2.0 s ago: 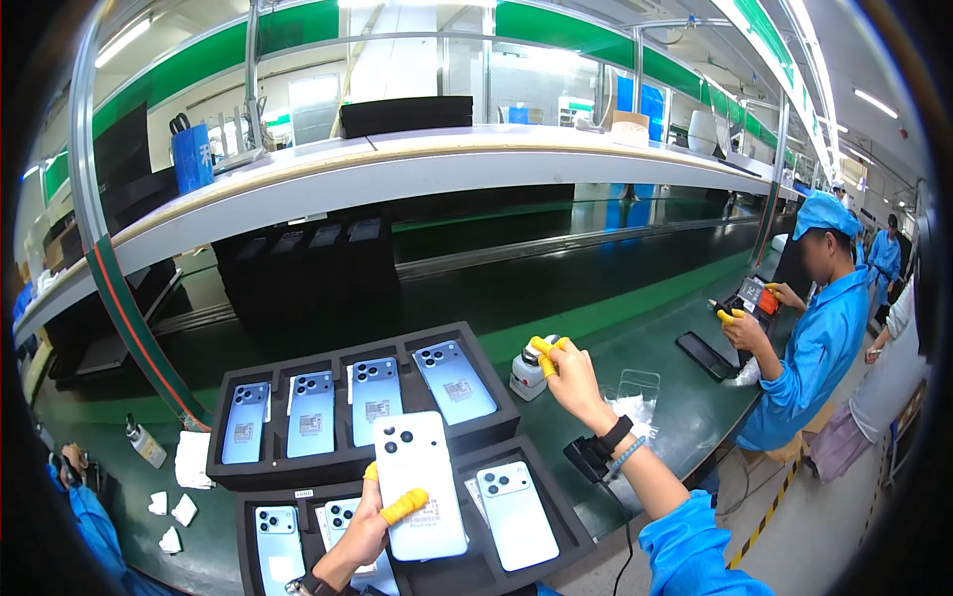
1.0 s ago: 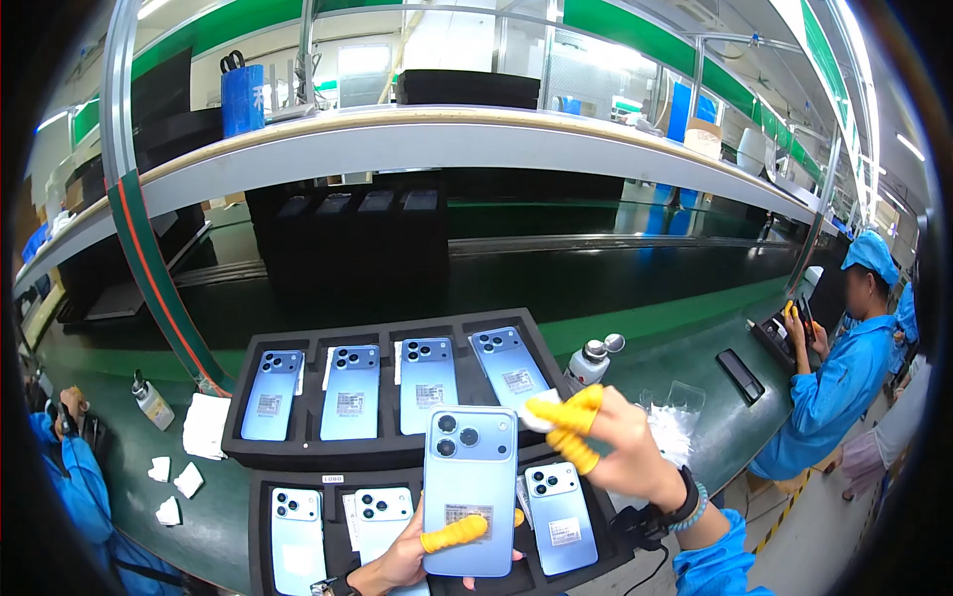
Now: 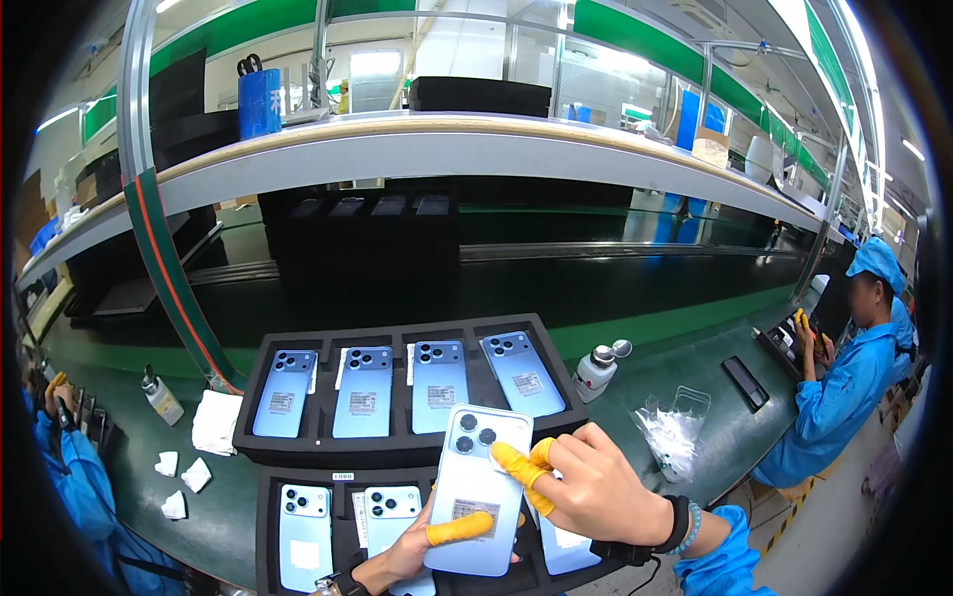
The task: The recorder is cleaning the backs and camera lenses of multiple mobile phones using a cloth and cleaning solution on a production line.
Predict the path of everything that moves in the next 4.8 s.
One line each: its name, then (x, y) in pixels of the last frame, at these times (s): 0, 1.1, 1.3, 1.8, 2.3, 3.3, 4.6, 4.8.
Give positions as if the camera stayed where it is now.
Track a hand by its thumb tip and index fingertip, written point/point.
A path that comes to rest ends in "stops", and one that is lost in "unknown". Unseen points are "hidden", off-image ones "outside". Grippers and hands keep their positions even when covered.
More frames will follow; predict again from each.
small white cleaning cloth: (503, 456) (478, 457) (470, 444) (475, 459) (488, 422) hidden (513, 414) (519, 411)
right hand: (549, 454)/(543, 423) (514, 468)/(505, 441) (504, 460)/(494, 436) (507, 475)/(497, 452) (499, 460)/(486, 436) unknown

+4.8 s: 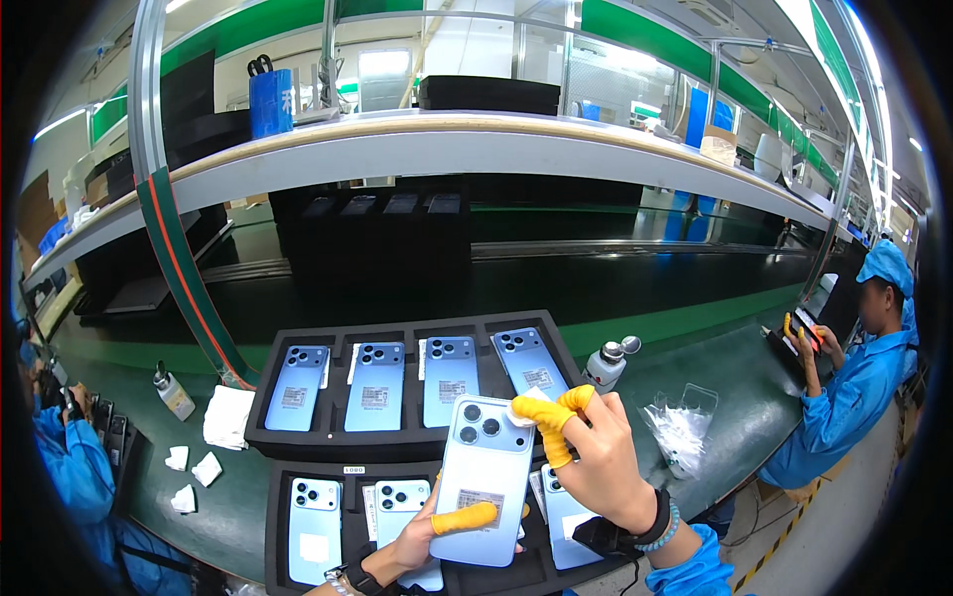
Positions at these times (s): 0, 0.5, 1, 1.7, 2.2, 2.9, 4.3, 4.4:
light blue smartphone: (484, 481) (485, 482) (486, 481) (472, 468) (489, 479) (448, 473) (489, 463) (488, 472)
small white cleaning cloth: (529, 405) (533, 401) (540, 405) (474, 557) (461, 505) hidden (471, 589) (473, 583)
left hand: (469, 504)/(477, 466) (472, 506)/(476, 461) (475, 507)/(476, 461) (431, 464)/(478, 462) (440, 471)/(479, 467) (424, 460)/(468, 466) (502, 511)/(482, 467) (508, 508)/(481, 467)
right hand: (532, 452)/(519, 435) (532, 454)/(518, 434) (531, 464)/(518, 441) (511, 570)/(481, 550) (491, 558)/(474, 544) outside stops

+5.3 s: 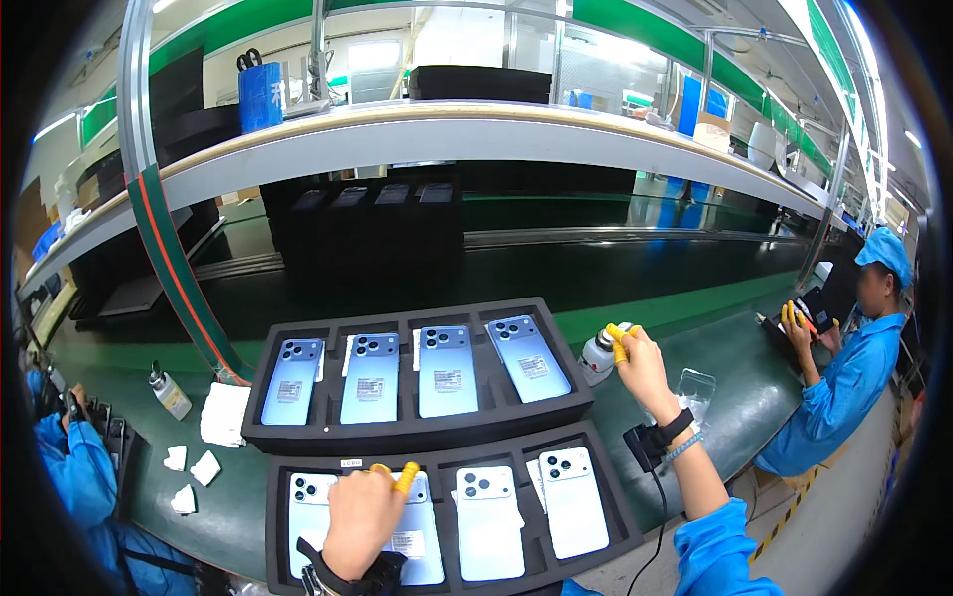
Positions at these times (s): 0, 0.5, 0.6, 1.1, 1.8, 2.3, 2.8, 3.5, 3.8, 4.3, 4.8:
light blue smartphone: (412, 529) (410, 529) (411, 529) (418, 524) (481, 504) (480, 522) (481, 526) (485, 526) (486, 527) (479, 516) (481, 524)
small white cleaning cloth: (624, 329) (622, 331) (623, 329) (624, 330) (514, 442) (513, 481) (506, 493) (484, 491) (482, 502) (469, 480) (466, 461)
left hand: (401, 490)/(383, 492) (405, 486)/(369, 486) (400, 482)/(366, 485) (424, 507)/(370, 456) (470, 480)/(450, 438) (487, 529)/(449, 444) (483, 529)/(445, 444) (486, 526)/(448, 447) (487, 531)/(448, 451) (483, 525)/(436, 440) (488, 529)/(448, 440)
right hand: (622, 349)/(619, 338) (621, 354)/(617, 345) (620, 352)/(616, 343) (621, 354)/(618, 342) (540, 476)/(532, 456) (538, 518)/(531, 499) (534, 526)/(522, 506) (512, 529)/(511, 512) (519, 532)/(525, 522) (506, 518)/(505, 505) (493, 500)/(489, 484)

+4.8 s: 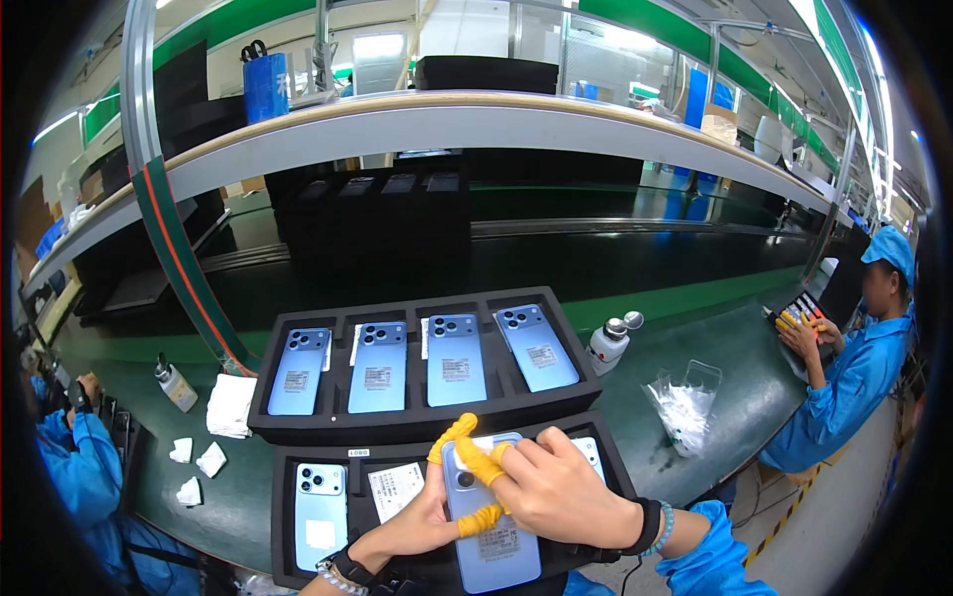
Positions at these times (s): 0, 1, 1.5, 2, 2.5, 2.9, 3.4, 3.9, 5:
light blue smartphone: (491, 513) (473, 504) (473, 504) (474, 505) (472, 504) (469, 505) (472, 508) (467, 496) (451, 478)
small white cleaning cloth: (475, 450) (526, 464) (523, 461) (491, 430) (521, 420) (521, 425) (486, 428) (519, 431) (483, 541)
left hand: (497, 518)/(457, 429) (473, 510)/(423, 423) (472, 511)/(425, 425) (472, 511)/(429, 425) (474, 510)/(426, 423) (467, 508)/(424, 426) (477, 509)/(431, 420) (473, 499)/(426, 415) (443, 455)/(449, 437)
right hand: (502, 489)/(498, 473) (552, 499)/(552, 481) (553, 494)/(541, 472) (522, 465)/(507, 440) (553, 454)/(541, 437) (547, 462)/(545, 446) (523, 464)/(492, 435) (549, 465)/(529, 444) (525, 538)/(510, 535)

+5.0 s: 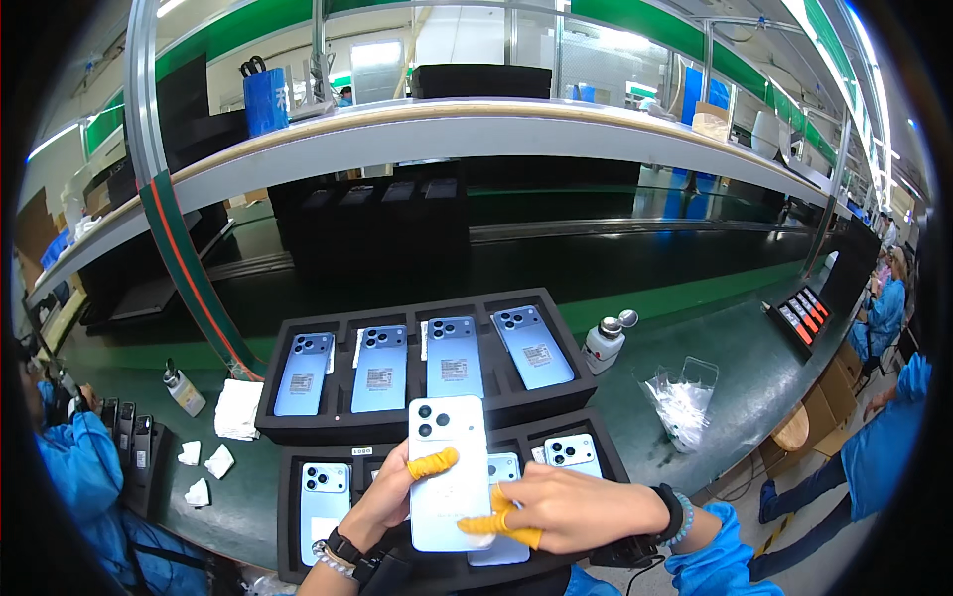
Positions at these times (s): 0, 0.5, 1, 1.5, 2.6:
light blue smartphone: (450, 474) (461, 483) (468, 488) (465, 483) (404, 511)
small white cleaning cloth: (479, 533) (456, 456) (455, 476) (465, 583) (616, 325)
left hand: (440, 452)/(448, 435) (430, 438)/(460, 434) (433, 437)/(463, 436) (460, 460)/(464, 438) (402, 506)/(397, 483)
right hand: (519, 531)/(506, 528) (490, 472)/(483, 460) (493, 499)/(481, 486) outside (628, 346)/(621, 330)

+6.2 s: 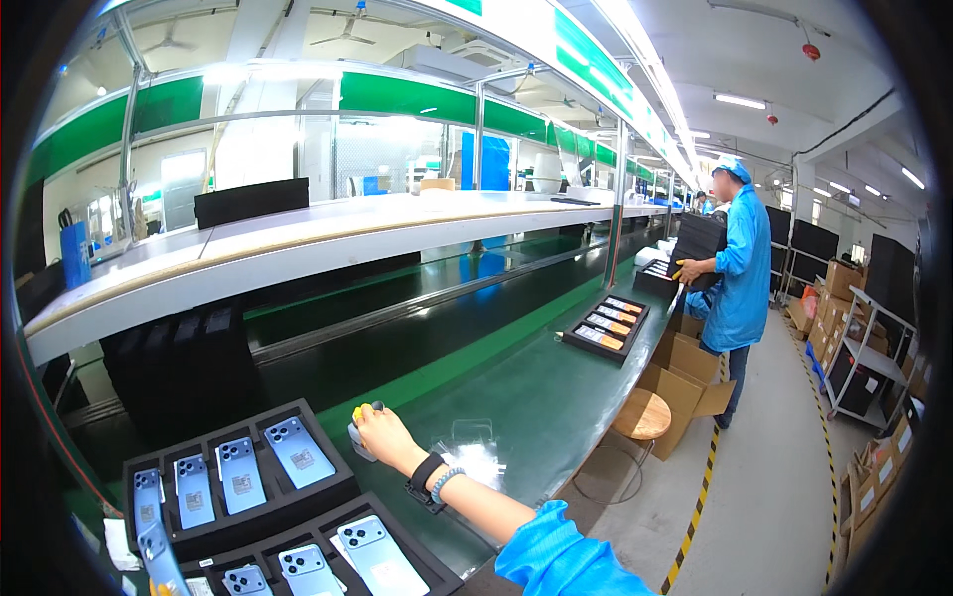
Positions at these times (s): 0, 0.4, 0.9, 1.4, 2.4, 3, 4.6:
light blue smartphone: (162, 562) (243, 504) (273, 525) (265, 528) (265, 533) (258, 539) (265, 542)
small white cleaning cloth: (366, 408) (363, 407) (366, 407) (366, 406) (263, 457) (254, 503) (261, 482)
left hand: outside/(173, 583) (243, 523)/(259, 516) (280, 549)/(293, 527) (272, 540)/(289, 523) (255, 539)/(288, 536) (233, 544)/(273, 534) (229, 540)/(293, 538)
right hand: (363, 433)/(358, 418) (367, 432)/(360, 418) (372, 431)/(366, 419) (372, 435)/(365, 418) (277, 475)/(268, 453) (273, 520)/(253, 498) (288, 506)/(258, 483)

